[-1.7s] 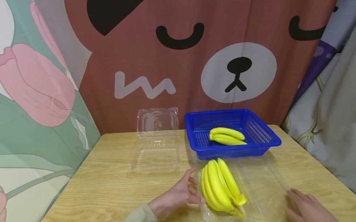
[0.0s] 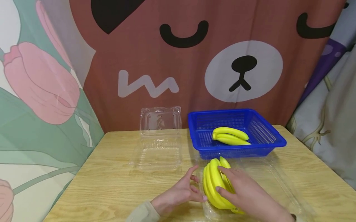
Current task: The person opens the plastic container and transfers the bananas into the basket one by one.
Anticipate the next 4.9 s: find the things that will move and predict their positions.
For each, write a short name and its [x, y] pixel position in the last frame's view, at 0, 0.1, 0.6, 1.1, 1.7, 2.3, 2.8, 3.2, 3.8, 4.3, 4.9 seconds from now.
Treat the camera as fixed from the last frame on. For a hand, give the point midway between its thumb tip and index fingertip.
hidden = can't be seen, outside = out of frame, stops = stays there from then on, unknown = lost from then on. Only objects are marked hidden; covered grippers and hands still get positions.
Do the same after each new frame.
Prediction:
bunch of three yellow bananas: [215, 186] [215, 186] [214, 185] [216, 184] [221, 169] [225, 159] [220, 164] [218, 160] [222, 147] [218, 128] [206, 130]
bunch of two yellow bananas with a large stem: [228, 173] [228, 173] [228, 173] hidden hidden [225, 180] [229, 188] [225, 187] stops
right hand: [218, 179] [214, 179] [211, 176] [216, 178] [222, 163] [227, 151] [220, 152] [219, 148] [227, 141] [222, 122] [208, 123]

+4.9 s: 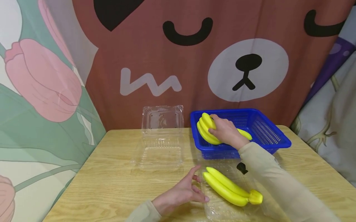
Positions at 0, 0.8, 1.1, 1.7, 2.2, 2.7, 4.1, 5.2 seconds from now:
bunch of three yellow bananas: [209, 129] [208, 137] stops
bunch of two yellow bananas with a large stem: [229, 187] [229, 187] [229, 187] [229, 187] [226, 187] [224, 186] [227, 154] [227, 123]
right hand: [211, 122] [214, 126] [214, 129] [216, 161] [225, 189] [226, 193] [228, 159] [231, 126]

